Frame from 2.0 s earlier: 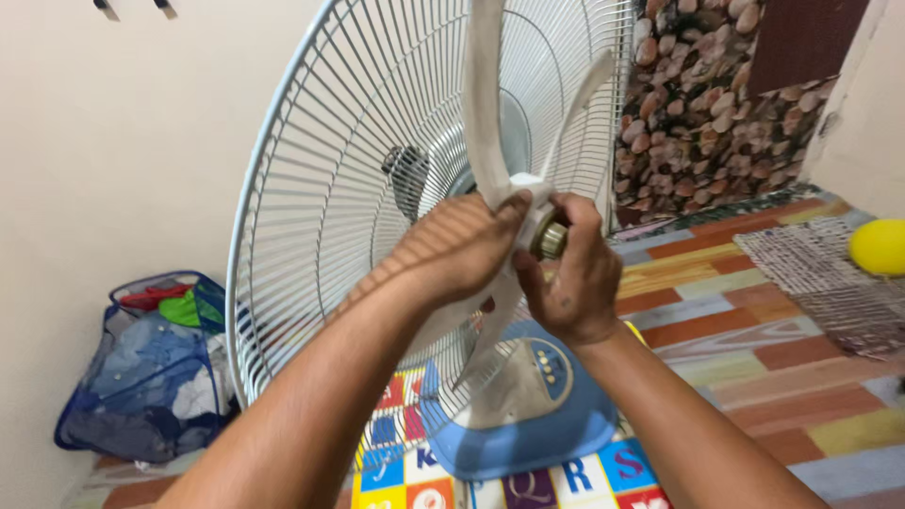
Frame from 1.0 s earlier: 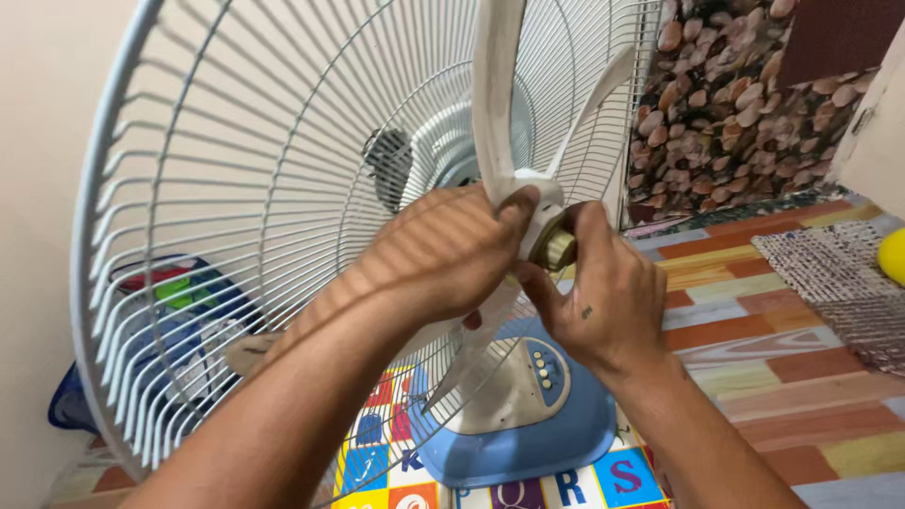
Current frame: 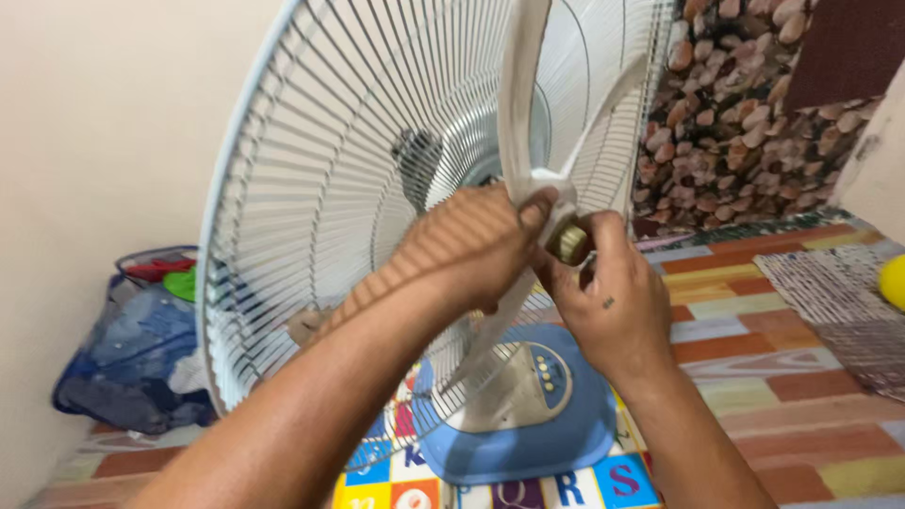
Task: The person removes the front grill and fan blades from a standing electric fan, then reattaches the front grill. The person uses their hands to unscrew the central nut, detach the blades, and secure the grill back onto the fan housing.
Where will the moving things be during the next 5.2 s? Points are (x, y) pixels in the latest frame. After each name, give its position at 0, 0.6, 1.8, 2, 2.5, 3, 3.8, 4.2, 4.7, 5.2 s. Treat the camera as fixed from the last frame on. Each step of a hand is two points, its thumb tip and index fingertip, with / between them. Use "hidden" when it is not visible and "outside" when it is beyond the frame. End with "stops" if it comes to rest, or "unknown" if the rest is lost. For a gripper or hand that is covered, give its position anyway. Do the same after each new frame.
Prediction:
blue electric fan with wire guard: (464, 191) (464, 187) (456, 192) (459, 200) (478, 188) (472, 206) (486, 236) (495, 231) (483, 230) (474, 231)
white plastic fan blades: (544, 201) (544, 198) (544, 181) (544, 188) (537, 208) (526, 236) (508, 285) (500, 285) (500, 275) (496, 270)
olive ribbed blade nut: (570, 242) (562, 231) hidden hidden (500, 355) stops
left hand: (554, 193)/(514, 233) (548, 203)/(536, 222) (547, 192)/(518, 222) (544, 195)/(522, 226) (543, 264)/(533, 250) (535, 295)/(521, 271) (482, 358)/(458, 295) (470, 347)/(448, 296) (493, 304)/(462, 289) (488, 298)/(459, 292)
right hand: (539, 254)/(582, 236) (560, 234)/(585, 250) (594, 204)/(576, 240) (594, 208)/(575, 238) (647, 205)/(612, 222) (591, 205)/(608, 185) (539, 326)/(536, 280) (528, 326)/(532, 289) (523, 317)/(523, 273) (514, 288)/(516, 269)

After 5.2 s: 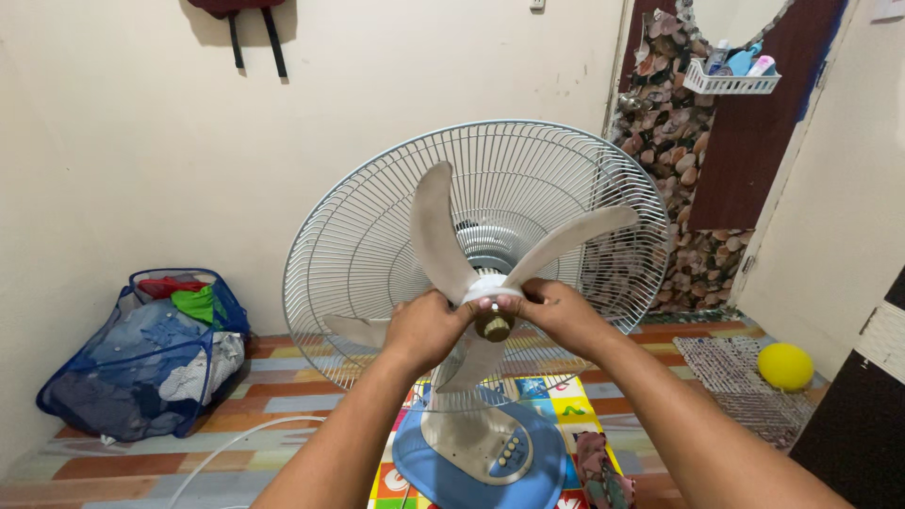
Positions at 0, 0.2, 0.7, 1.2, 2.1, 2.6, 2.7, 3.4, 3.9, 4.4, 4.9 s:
blue electric fan with wire guard: (481, 271) (476, 272) (487, 271) (488, 271) (479, 275) (456, 277) (459, 278) (456, 275) stops
white plastic fan blades: (491, 294) (484, 296) (495, 302) (493, 300) (444, 286) (413, 293) stops
olive ribbed blade nut: (493, 325) (493, 325) (493, 325) (493, 325) (421, 303) (412, 306) (410, 306) (398, 310) (391, 308) (390, 304) (396, 309)
left hand: (488, 306)/(466, 308) (480, 306)/(448, 313) (472, 327)/(455, 319) (475, 317)/(450, 315) (436, 294)/(410, 296) (391, 303)/(394, 319) (387, 300)/(395, 320) (410, 308)/(390, 308) (404, 299)/(383, 295) (407, 303)/(385, 290) (409, 302)/(384, 297)
right hand: (502, 302)/(500, 297) (494, 307)/(505, 298) (505, 307)/(506, 303) (504, 305)/(504, 308) (449, 296)/(473, 315) (424, 298)/(433, 316) (432, 299)/(440, 316) (436, 303)/(423, 319) (429, 305)/(415, 329) (430, 295)/(413, 311) (433, 306)/(415, 320)

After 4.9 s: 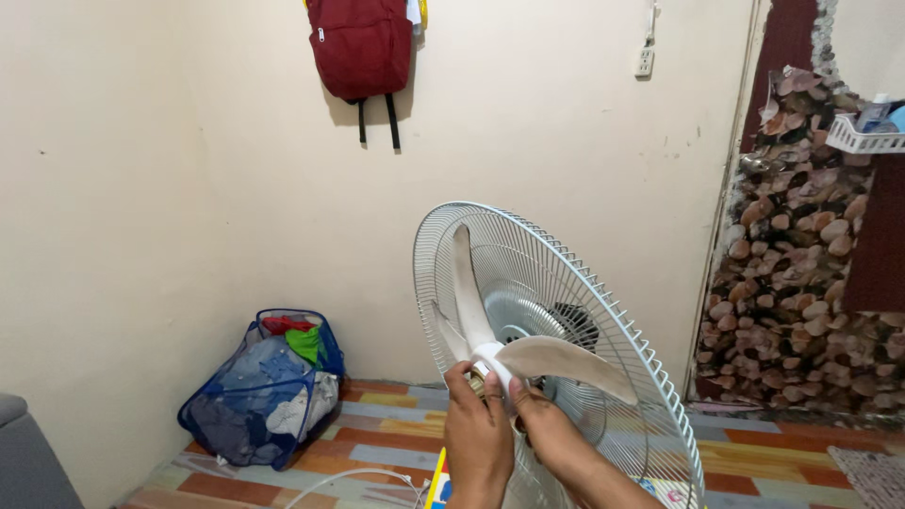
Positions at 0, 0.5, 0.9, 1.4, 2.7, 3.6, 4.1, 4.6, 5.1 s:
blue electric fan with wire guard: (534, 346) (537, 344) (537, 347) (543, 358) (566, 348) (554, 336) stops
white plastic fan blades: (491, 361) (490, 361) (492, 360) (508, 373) (581, 375) (600, 356) (597, 349) (597, 353) (600, 359)
olive ribbed blade nut: (475, 382) (484, 387) (491, 391) (499, 396) (592, 406) hidden hidden (610, 390) (617, 400)
left hand: (489, 374)/(464, 365) (471, 358)/(459, 362) (465, 360)/(455, 370) (476, 365)/(466, 371) (587, 385)/(541, 390) (603, 351)/(581, 375) (599, 342)/(577, 373) (598, 348)/(575, 373) (604, 357)/(573, 377)
right hand: (513, 379)/(494, 389) (514, 387)/(491, 392) (516, 381)/(502, 409) (516, 388)/(543, 368) (603, 382)/(588, 406) (640, 374)/(639, 369) (634, 372)/(621, 371) (590, 368)/(625, 364) (578, 389)/(628, 367)

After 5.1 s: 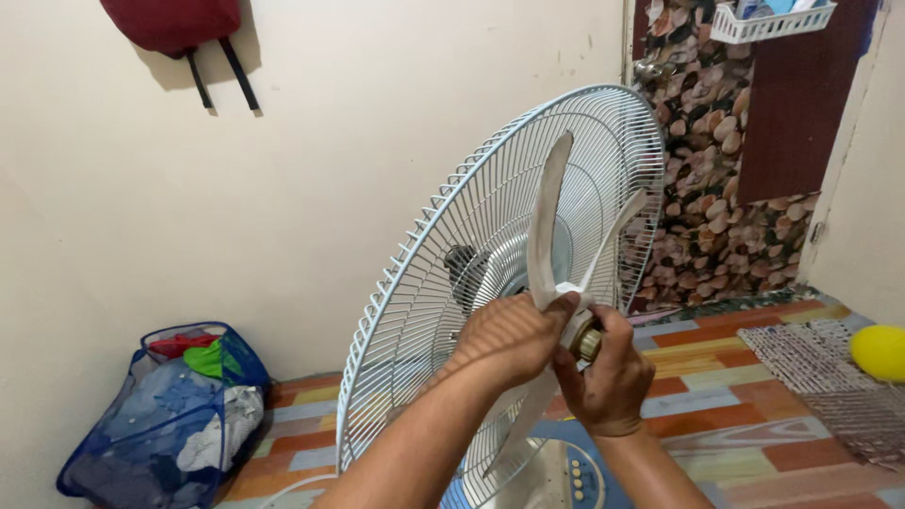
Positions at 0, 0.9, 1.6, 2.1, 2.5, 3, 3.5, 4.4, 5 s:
blue electric fan with wire guard: (506, 290) (507, 296) (501, 293) (505, 301) (505, 305) (522, 298) stops
olive ribbed blade nut: (588, 342) (586, 346) (574, 344) (571, 348) hidden hidden hidden hidden hidden
left hand: (572, 302)/(540, 331) (571, 303)/(551, 318) (567, 301)/(549, 322) (564, 306)/(559, 306) (562, 324)/(565, 324) (581, 308)/(562, 327) (575, 307)/(556, 312) (579, 304)/(558, 304) (580, 311)/(570, 327)
right hand: (551, 344)/(598, 305) (549, 354)/(596, 325) (588, 322)/(575, 347) (566, 331)/(556, 358) (578, 351)/(576, 361) (596, 340)/(587, 348) (582, 343)/(575, 344) (598, 350)/(584, 341) (589, 334)/(577, 337)

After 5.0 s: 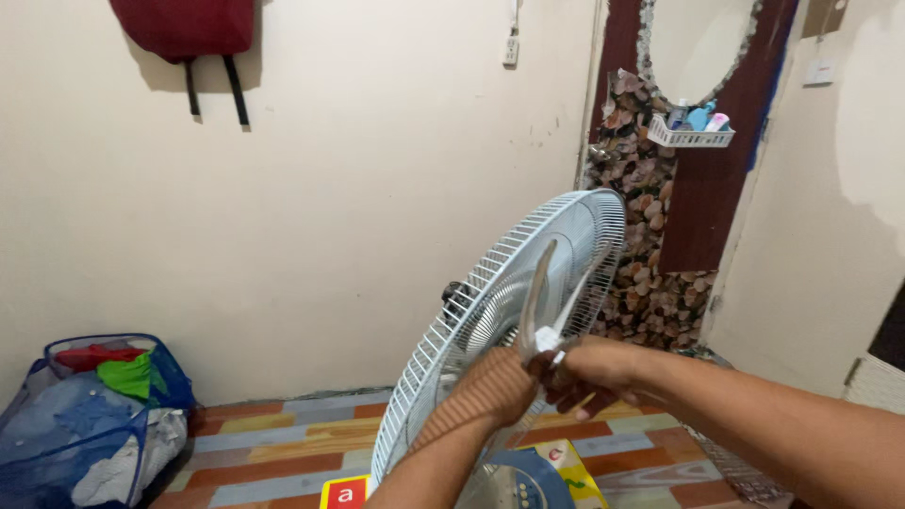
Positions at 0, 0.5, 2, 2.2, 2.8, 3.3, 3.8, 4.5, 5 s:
blue electric fan with wire guard: (502, 339) (497, 335) (484, 338) (487, 338) (480, 336) (488, 331) (490, 338) (487, 328) (477, 330)
white plastic fan blades: (543, 345) (543, 342) (528, 342) (532, 343) (530, 344) (536, 343) (542, 342) (532, 332) (523, 333)
pink patterned cloth: hidden outside outside outside outside outside outside (588, 368) (576, 362)
left hand: (550, 355)/(537, 370) (554, 345)/(536, 358) (553, 381)/(532, 346) (555, 375)/(526, 339) (559, 375)/(529, 345) (561, 385)/(534, 342) (569, 384)/(540, 350) (563, 368)/(528, 334) (536, 362)/(525, 347)
right hand: (552, 377)/(540, 380) (547, 388)/(545, 392) (578, 403)/(580, 362) (538, 384)/(546, 351) (559, 374)/(546, 377) (559, 500)/(573, 498) outside (566, 308)/(557, 312) (542, 357)/(551, 315)

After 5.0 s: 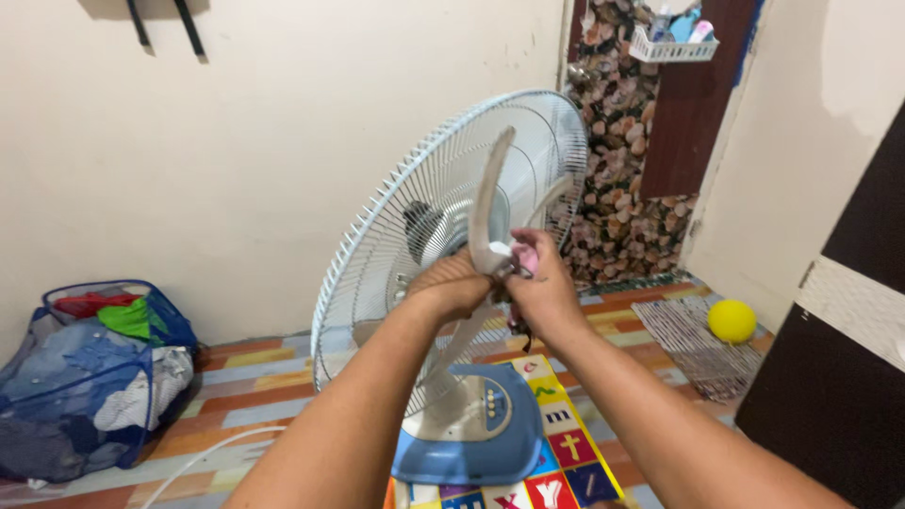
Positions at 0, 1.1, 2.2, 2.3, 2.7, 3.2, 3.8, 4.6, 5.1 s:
blue electric fan with wire guard: (445, 254) (457, 258) (455, 267) (454, 266) (454, 268) (461, 264) (444, 273) (455, 266) (455, 265)
white plastic fan blades: (492, 256) (499, 255) (498, 263) (498, 263) (496, 266) (479, 290) (456, 299) (467, 295) (462, 295)
pink patterned cloth: (523, 271) (491, 387) hidden hidden hidden hidden hidden hidden hidden
left hand: (503, 282)/(496, 270) (512, 265)/(477, 264) (494, 256)/(486, 283) (491, 258)/(484, 281) (492, 259)/(485, 282) (458, 287)/(444, 300) (448, 339)/(440, 311) (464, 324)/(452, 306) (458, 317)/(414, 299)
right hand: (508, 277)/(518, 237) (518, 276)/(511, 280) (502, 269)/(525, 289) (507, 269)/(524, 287) (519, 264)/(536, 266) (488, 287)/(502, 281) (470, 296)/(476, 294) (469, 307)/(469, 297) (481, 296)/(474, 300)

